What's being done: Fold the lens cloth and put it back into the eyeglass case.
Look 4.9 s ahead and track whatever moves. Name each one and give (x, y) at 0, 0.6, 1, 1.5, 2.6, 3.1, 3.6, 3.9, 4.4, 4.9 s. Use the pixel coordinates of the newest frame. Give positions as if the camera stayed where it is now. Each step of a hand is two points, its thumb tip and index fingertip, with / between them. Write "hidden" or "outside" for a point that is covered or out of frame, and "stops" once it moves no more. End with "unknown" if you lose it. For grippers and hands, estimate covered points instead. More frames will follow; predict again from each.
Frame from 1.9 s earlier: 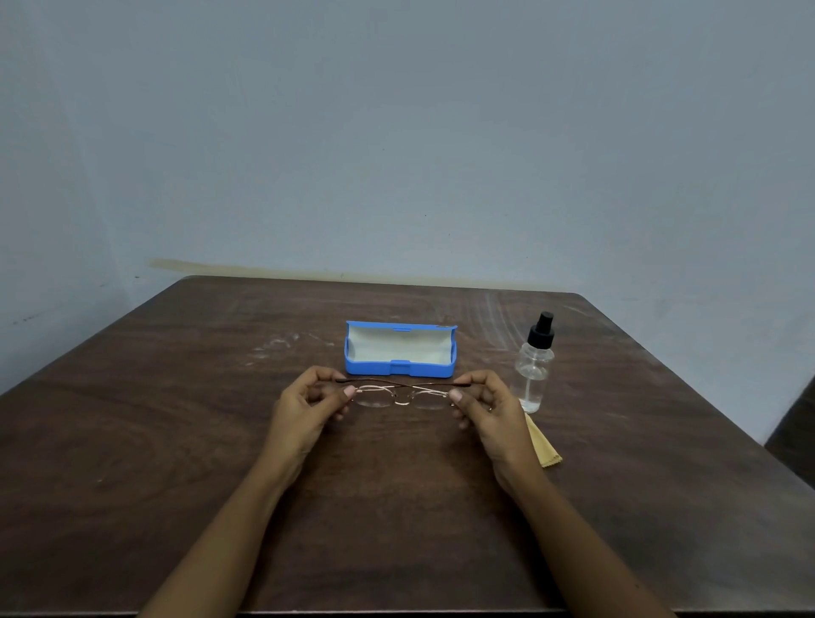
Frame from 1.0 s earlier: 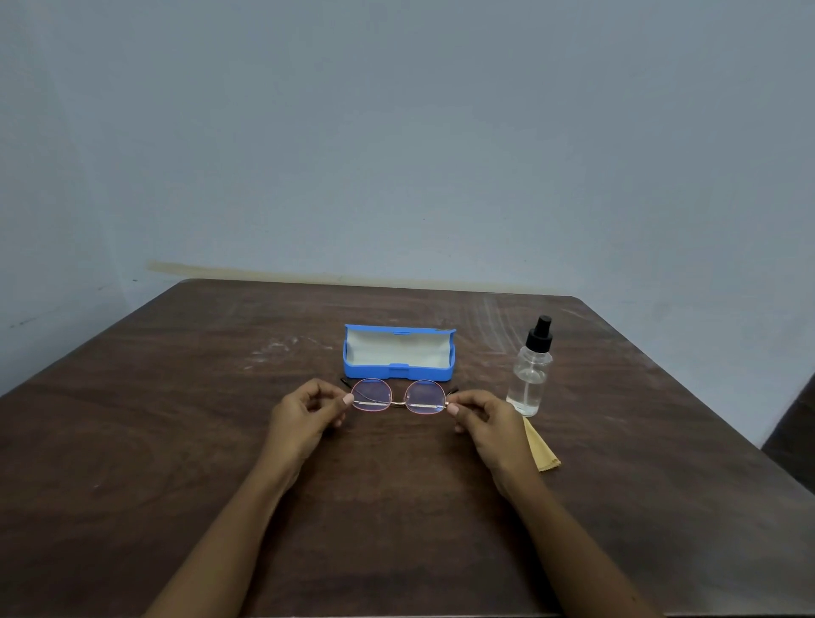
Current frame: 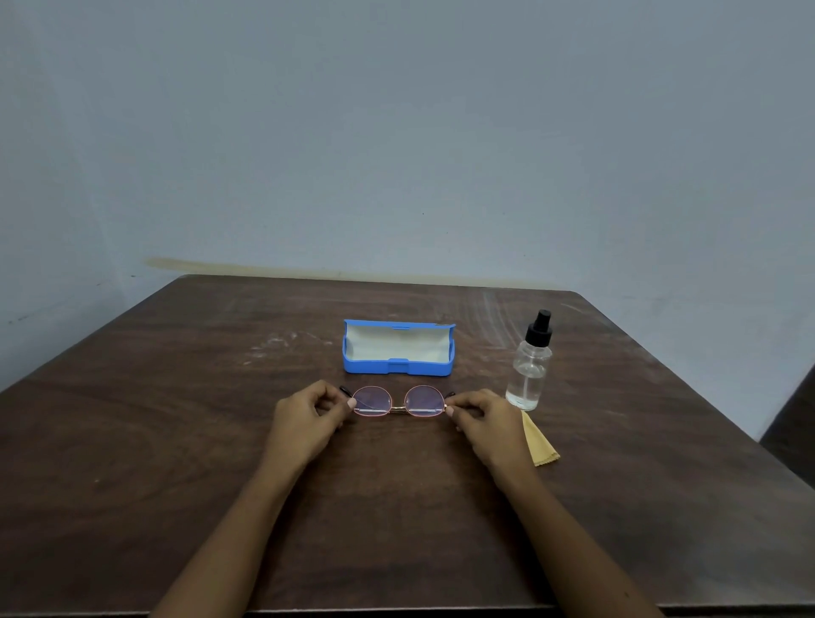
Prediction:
yellow lens cloth: (537, 441) (537, 441) (537, 441) (537, 441) (523, 439) (488, 385) (429, 340) (423, 340) (406, 356) (402, 352)
left hand: (352, 397)/(347, 405) (352, 403)/(349, 407) (351, 402)/(350, 407) (369, 387)/(369, 393) (532, 437)/(522, 416) (487, 389)/(487, 362) (427, 322)/(437, 330) (390, 326)/(400, 328) (362, 347)/(362, 347) (363, 333)/(359, 334)
right hand: (450, 404)/(444, 397) (450, 412)/(444, 402) (450, 415)/(443, 403) (470, 399)/(455, 389) (525, 417)/(525, 403) (485, 368)/(485, 348) (436, 335)/(435, 320) (462, 323)/(449, 313) (449, 349)/(454, 336) (445, 342)/(440, 338)

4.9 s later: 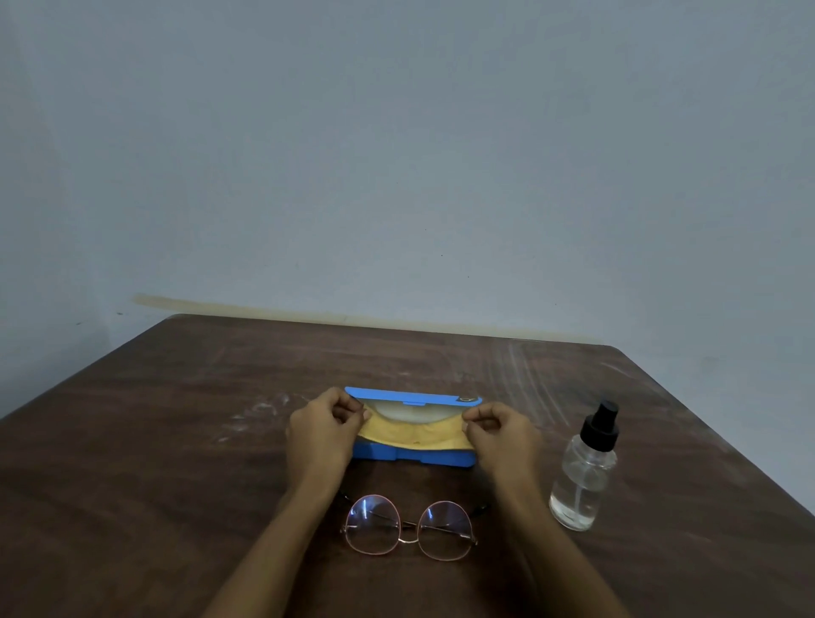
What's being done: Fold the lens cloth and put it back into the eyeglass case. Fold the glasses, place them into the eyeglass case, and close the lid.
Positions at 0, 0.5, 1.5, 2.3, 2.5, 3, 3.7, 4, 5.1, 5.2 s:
round wire-frame eyeglasses: (409, 528) (409, 528) (409, 528) (409, 528) (409, 528) (408, 530) (405, 511) (391, 500) (401, 521) (401, 513)
left hand: (367, 409)/(362, 410) (362, 408)/(350, 411) (362, 418)/(358, 416) (341, 429)/(343, 430) (338, 456)/(339, 468) (342, 527)/(344, 520) (330, 511)/(339, 503) (320, 475)/(329, 477) (390, 443)/(403, 443) (389, 440)/(402, 437)
right hand: (469, 423)/(463, 418) (468, 426)/(459, 406) (467, 424)/(452, 415) (491, 450)/(467, 433) (497, 477)/(471, 457) (502, 532)/(485, 519) (476, 529)/(474, 509) (455, 544)/(463, 511) (409, 448)/(410, 443) (410, 447)/(412, 443)

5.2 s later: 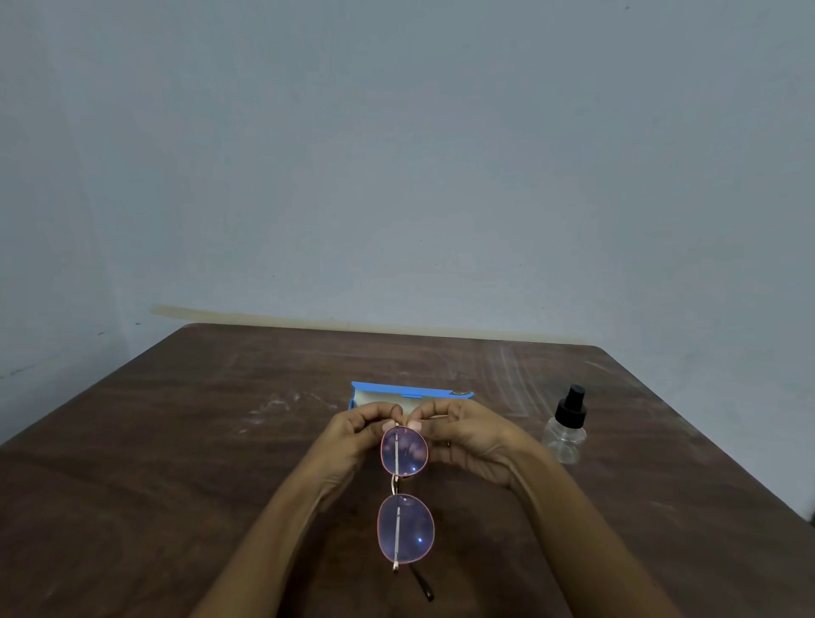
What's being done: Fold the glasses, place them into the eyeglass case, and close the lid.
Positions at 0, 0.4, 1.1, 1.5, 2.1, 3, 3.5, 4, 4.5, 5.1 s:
round wire-frame eyeglasses: (402, 486) (410, 482) (422, 441) (423, 432) (405, 424) (412, 409) (410, 415) stops
blue eyeglass case: (410, 403) (410, 403) (410, 403) (410, 403) (410, 403) (410, 403) (410, 403) (410, 403) (410, 416) (409, 421)
left hand: (392, 424)/(403, 421) (399, 423)/(406, 419) (367, 458)/(377, 459) (363, 447)/(370, 442) (347, 418)/(358, 416) (358, 404)/(366, 399) (358, 406)/(363, 402) (359, 405)/(363, 402) (351, 379)/(360, 365) (361, 404)/(365, 388)
right hand: (409, 428)/(411, 423) (407, 434)/(407, 420) (450, 415)/(453, 398) (456, 416)/(463, 399) (454, 425)/(448, 405) (464, 407)/(459, 396) (456, 416)/(458, 404) (467, 416)/(456, 404) (469, 392)/(464, 372) (451, 415)/(457, 389)

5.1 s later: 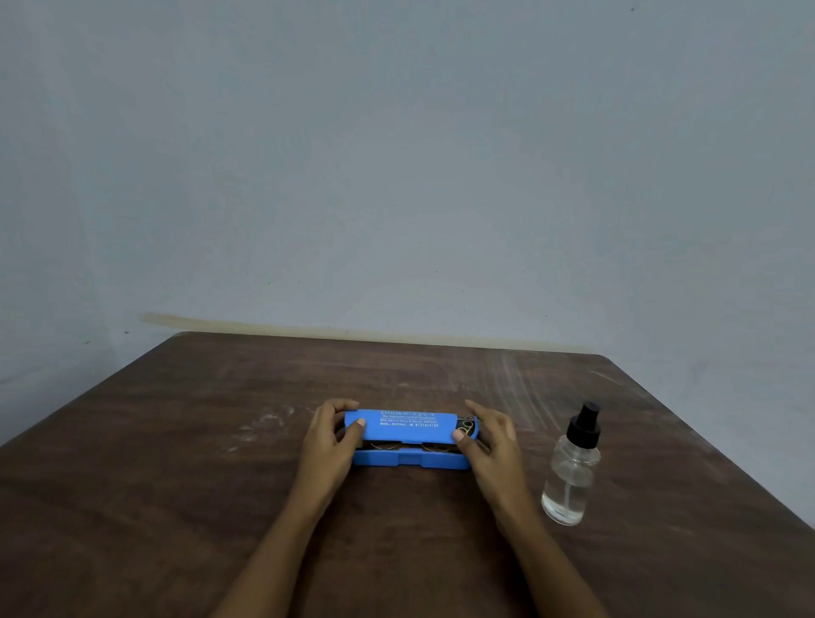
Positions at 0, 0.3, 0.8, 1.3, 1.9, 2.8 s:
blue eyeglass case: (410, 438) (412, 439) (414, 440) (415, 441) (413, 444) (419, 485)
left hand: (358, 419)/(363, 403) (359, 423)/(368, 392) (381, 425)/(377, 405) (383, 430)/(376, 408) (377, 437)/(335, 403) (375, 473)/(351, 445)
right hand: (454, 432)/(461, 403) (453, 443)/(451, 415) (450, 448)/(451, 418) (454, 448)/(453, 417) (458, 457)/(479, 422) (469, 495)/(490, 456)

